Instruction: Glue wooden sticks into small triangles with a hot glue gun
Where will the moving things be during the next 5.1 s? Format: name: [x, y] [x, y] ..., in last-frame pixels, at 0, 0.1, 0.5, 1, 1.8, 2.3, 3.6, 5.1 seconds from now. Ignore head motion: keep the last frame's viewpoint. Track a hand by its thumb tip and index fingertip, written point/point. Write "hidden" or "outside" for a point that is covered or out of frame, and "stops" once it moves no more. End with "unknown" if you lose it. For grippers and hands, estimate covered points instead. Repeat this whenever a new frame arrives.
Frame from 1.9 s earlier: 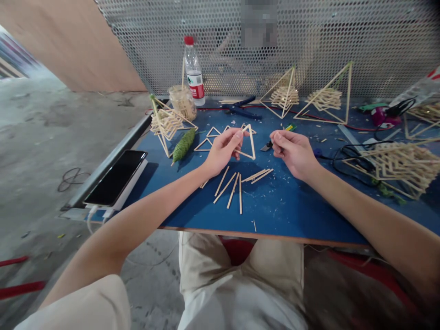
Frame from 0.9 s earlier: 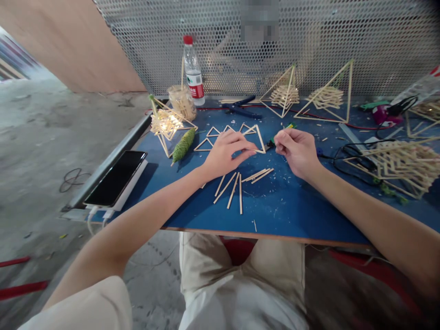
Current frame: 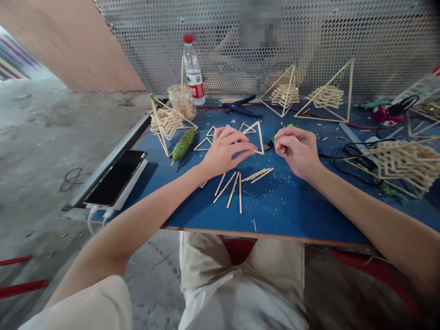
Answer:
small wooden stick triangle: [254, 140] [254, 140] [253, 138] [253, 136] [259, 140] [255, 150] [252, 155] [255, 149]
left hand: [253, 152]/[257, 150] [253, 152]/[256, 150] [252, 150]/[255, 148] [251, 148]/[254, 147] [251, 144]/[253, 134] [249, 142]/[251, 145] [252, 146]/[254, 152] [254, 138]/[253, 145]
right hand: [274, 138]/[276, 140] [272, 138]/[275, 139] [273, 139]/[270, 128] [272, 137]/[281, 121] [263, 142]/[264, 143] [262, 145]/[261, 133] [268, 149]/[258, 142] [275, 143]/[258, 131]

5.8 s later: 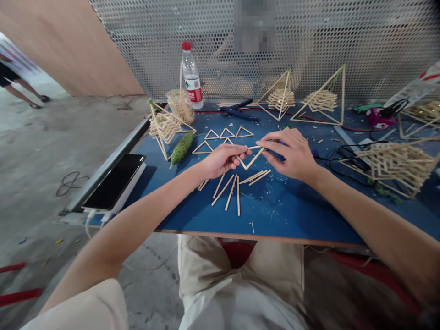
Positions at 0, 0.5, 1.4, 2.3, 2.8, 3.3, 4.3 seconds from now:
small wooden stick triangle: [249, 155] [258, 134] [265, 148] [258, 149] [252, 149] [251, 144] [244, 155]
left hand: [249, 146]/[249, 153] [251, 145]/[255, 147] [244, 149]/[259, 146] [245, 146]/[252, 145] [242, 145]/[252, 145] [241, 139]/[247, 138] [257, 153]/[256, 153]
right hand: [263, 151]/[255, 146] [272, 135]/[266, 139] [274, 129]/[264, 133] [267, 137]/[263, 132] [265, 145]/[260, 146] [264, 144]/[257, 133] [258, 162]/[246, 141]

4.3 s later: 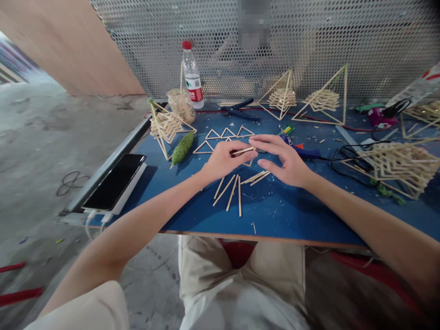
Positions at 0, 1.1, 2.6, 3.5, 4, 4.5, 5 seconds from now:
small wooden stick triangle: [245, 155] [245, 151] [251, 157] [251, 158] [257, 160] [257, 161] [256, 156]
left hand: [259, 153]/[257, 153] [255, 148]/[253, 141] [252, 148]/[255, 143] [254, 147]/[255, 148] [255, 149]/[255, 145] [253, 150]/[254, 150] [251, 148]/[253, 148]
right hand: [259, 162]/[247, 141] [256, 169]/[252, 133] [254, 155]/[254, 159] [254, 154]/[254, 157] [261, 149]/[256, 151] stops

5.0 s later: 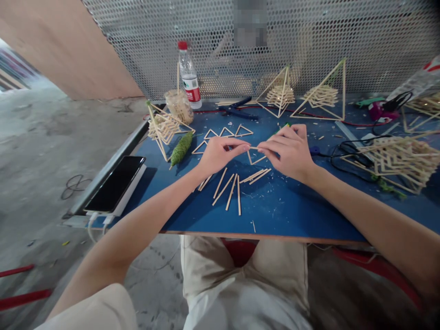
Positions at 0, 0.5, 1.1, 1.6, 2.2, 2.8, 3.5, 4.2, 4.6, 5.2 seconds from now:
small wooden stick triangle: [255, 155] [255, 155] [255, 155] [255, 153] [244, 149] [243, 137] [243, 141] [242, 145] [238, 147] [237, 148]
left hand: [250, 147]/[251, 147] [249, 143]/[250, 146] [251, 145]/[251, 146] [251, 145]/[251, 145] [252, 148]/[250, 136] [253, 145]/[251, 149] [257, 149]/[252, 154] [254, 147]/[249, 139] [252, 143]/[249, 141] [257, 148]/[250, 146]
right hand: [260, 147]/[257, 150] [259, 147]/[256, 149] [259, 146]/[257, 149] [258, 146]/[257, 150] [256, 147]/[254, 148] [259, 146]/[255, 142] [262, 147]/[257, 147] [258, 148]/[258, 148] [254, 152]/[254, 153] [250, 157]/[253, 157]

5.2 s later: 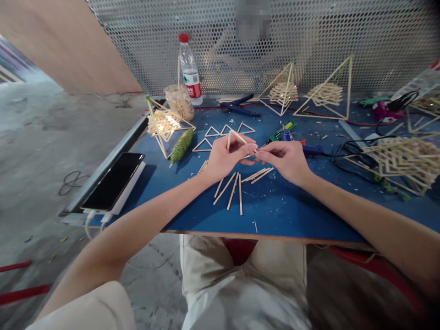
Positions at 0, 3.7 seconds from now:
small wooden stick triangle: [239, 146] [250, 142]
left hand: [260, 146]/[252, 144] [206, 172]/[201, 179]
right hand: [253, 155]/[255, 156] [293, 147]/[289, 137]

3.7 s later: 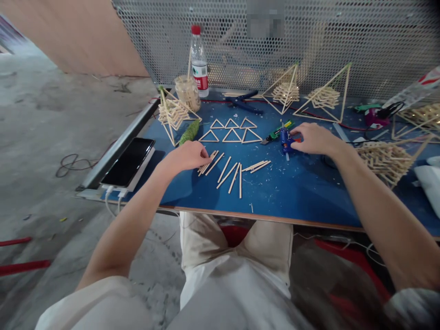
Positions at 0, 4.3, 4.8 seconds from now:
blue hot glue gun: [286, 140] [271, 164] [277, 161]
bunch of short wooden sticks: [208, 162] [246, 143] [247, 142]
left hand: [211, 160]/[205, 167] [253, 141]/[252, 140] [256, 141]/[253, 140]
right hand: [290, 144]/[287, 135] [260, 181]/[277, 164] unknown

